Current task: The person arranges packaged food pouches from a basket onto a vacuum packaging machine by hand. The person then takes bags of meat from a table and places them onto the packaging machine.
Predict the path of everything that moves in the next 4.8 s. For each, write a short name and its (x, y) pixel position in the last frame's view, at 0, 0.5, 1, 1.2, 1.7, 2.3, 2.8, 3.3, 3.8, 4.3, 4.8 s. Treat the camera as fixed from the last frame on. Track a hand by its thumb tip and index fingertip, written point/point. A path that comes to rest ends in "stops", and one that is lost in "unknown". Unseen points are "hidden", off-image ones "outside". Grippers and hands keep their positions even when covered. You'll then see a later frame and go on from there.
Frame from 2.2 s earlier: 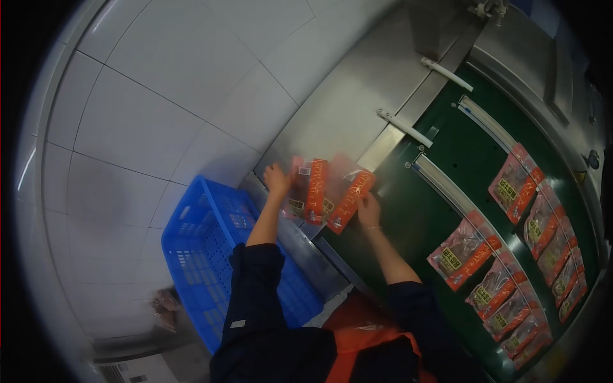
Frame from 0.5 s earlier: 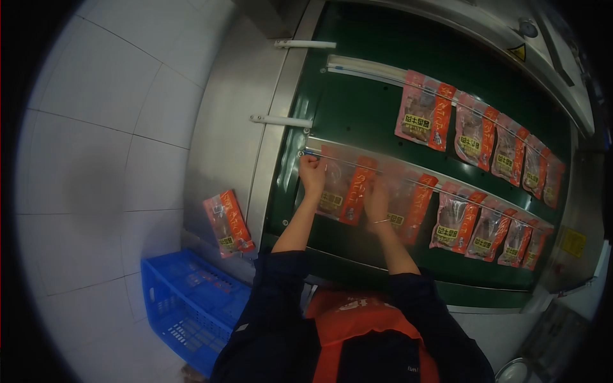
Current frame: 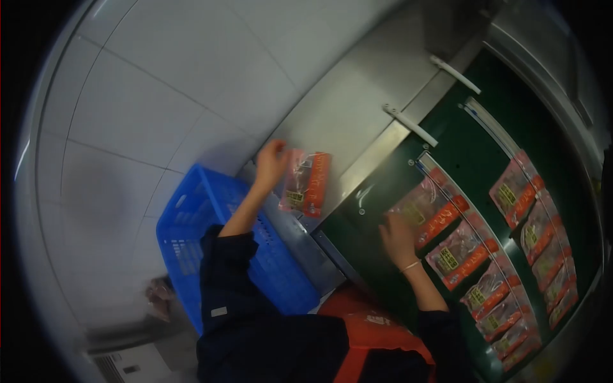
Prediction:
orange and pink food pouch: (306, 182) (300, 190) (394, 289) (402, 345) (406, 382) outside (459, 367) (468, 360) stops
orange and pink food pouch: hidden (231, 234) (254, 217) (231, 225) (305, 342) outside (506, 382) outside (522, 375) (535, 359) (540, 355)
left hand: (287, 151)/(283, 145) (203, 258)/(200, 257) (239, 207)/(241, 209) (218, 211)/(220, 209) (248, 340)/(256, 330) outside (519, 371)/(525, 366) (523, 381)/(526, 378) (532, 359)/(534, 357) (541, 355)/(540, 352) (546, 348)/(547, 344)
right hand: (383, 225)/(388, 211) (309, 169)/(306, 164) (411, 308)/(416, 295) (399, 367)/(407, 362) outside outside (486, 381)/(491, 376) outside/(529, 381) (537, 369)/(535, 365) (542, 355)/(544, 351) (550, 356)/(549, 351)

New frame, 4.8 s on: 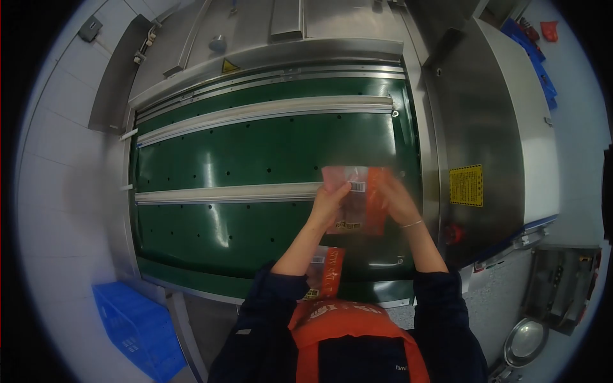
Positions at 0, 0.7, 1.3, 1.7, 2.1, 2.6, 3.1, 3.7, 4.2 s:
orange and pink food pouch: (325, 273) (325, 273) (325, 273) (325, 273) (325, 273) (325, 273) (325, 273) (316, 274) (345, 244)
orange and pink food pouch: (355, 200) (353, 182) (352, 154) (361, 139) (361, 136) (361, 134) (361, 128) stops
left hand: (348, 184)/(348, 180) (341, 163)/(340, 160) (329, 142)/(331, 143) (335, 118)/(333, 121) (337, 121)/(336, 120) (339, 118)/(338, 117) (338, 113)/(338, 114) (299, 263)/(297, 263) (338, 229)/(337, 225)
right hand: (377, 181)/(371, 178) (381, 160)/(375, 162) (375, 129)/(376, 126) (384, 113)/(386, 112) (385, 113)/(388, 112) (377, 100)/(378, 96) (378, 98)/(379, 97) (334, 260)/(337, 260) (368, 223)/(368, 223)

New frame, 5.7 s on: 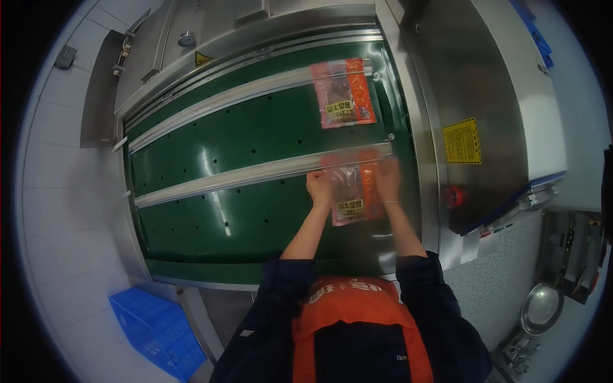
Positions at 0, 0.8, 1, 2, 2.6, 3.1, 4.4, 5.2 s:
left hand: (327, 172)/(321, 173) (315, 249)/(314, 246) (327, 278)/(328, 277) (376, 352)/(374, 346) outside/(381, 382) outside outside outside
right hand: (377, 167)/(385, 162) (385, 287)/(382, 282) unknown

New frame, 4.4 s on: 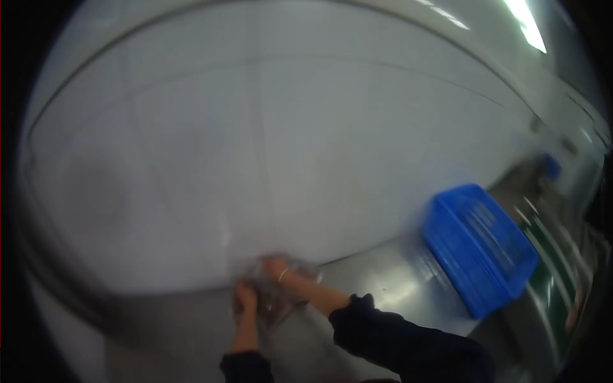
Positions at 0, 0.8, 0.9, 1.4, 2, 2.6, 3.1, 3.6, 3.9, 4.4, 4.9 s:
clear bag of meat: hidden hidden hidden (551, 275) (551, 275) (574, 283) (567, 291) (566, 290) (564, 292) (566, 290) (569, 286)
left hand: (250, 281)/(250, 283) (552, 305)/(551, 306) (561, 291)/(559, 291) (541, 251)/(540, 246) (554, 269)/(554, 269) (574, 270)/(574, 270) (569, 276)/(567, 278) (567, 277)/(566, 279) (564, 279)/(564, 281) (566, 276)/(565, 278) (568, 275)/(567, 275)
right hand: (267, 268)/(269, 267) (562, 320)/(560, 318) (568, 308)/(567, 307) (557, 271)/(556, 273) (557, 280)/(556, 280) (579, 287)/(579, 288) (572, 290)/(570, 293) (573, 288)/(570, 291) (572, 290)/(569, 293) (574, 287)/(572, 290) (577, 280)/(577, 280)

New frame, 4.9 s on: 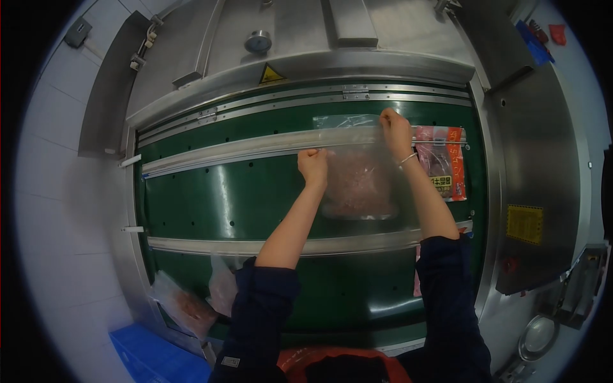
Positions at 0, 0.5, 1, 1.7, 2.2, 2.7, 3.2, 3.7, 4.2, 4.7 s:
clear bag of meat: (223, 286) (223, 286) (235, 291) (354, 302) (345, 297) (354, 291) (360, 278) (354, 275) stops
clear bag of meat: (185, 305) (185, 305) (185, 305) (185, 305) (185, 305) (185, 305) (185, 305) (185, 305) (179, 307) (242, 306)
left hand: (323, 150)/(319, 152) (244, 192)/(243, 189) (205, 283)/(209, 281) (318, 305)/(322, 306) (312, 293)/(316, 294) (321, 280)/(324, 280) (321, 258)/(318, 258) (234, 295)/(226, 291) (156, 306)/(154, 305) (219, 298)/(219, 295)
right hand: (381, 118)/(382, 117) (360, 175)/(364, 169) (261, 287)/(261, 288) (398, 293)/(398, 292) (383, 268)/(383, 268) (389, 257)/(391, 255) (393, 234)/(393, 232) (318, 270)/(319, 260) (182, 290)/(184, 290) (263, 298)/(261, 300)

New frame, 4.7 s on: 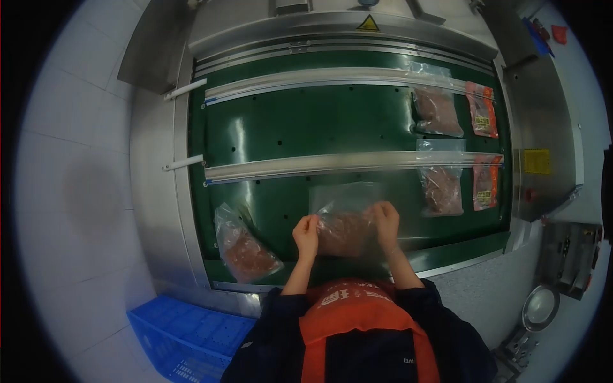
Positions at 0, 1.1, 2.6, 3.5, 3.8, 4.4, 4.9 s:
clear bag of meat: (345, 222) (373, 198) (367, 184) stops
clear bag of meat: (244, 247) (244, 247) (243, 248) (273, 228) (248, 227) (275, 229) (279, 216)
left hand: (318, 218)/(316, 216) (340, 180)/(345, 178) (223, 246)/(220, 241) (242, 219)/(245, 216) (211, 230)/(214, 226) (233, 222)/(240, 223) (245, 201)/(250, 201)
right hand: (375, 204)/(373, 207) (400, 164)/(402, 164) (238, 225)/(242, 223) (294, 210)/(294, 212) (286, 225)/(284, 225) (302, 200)/(300, 204) (298, 180)/(298, 186)

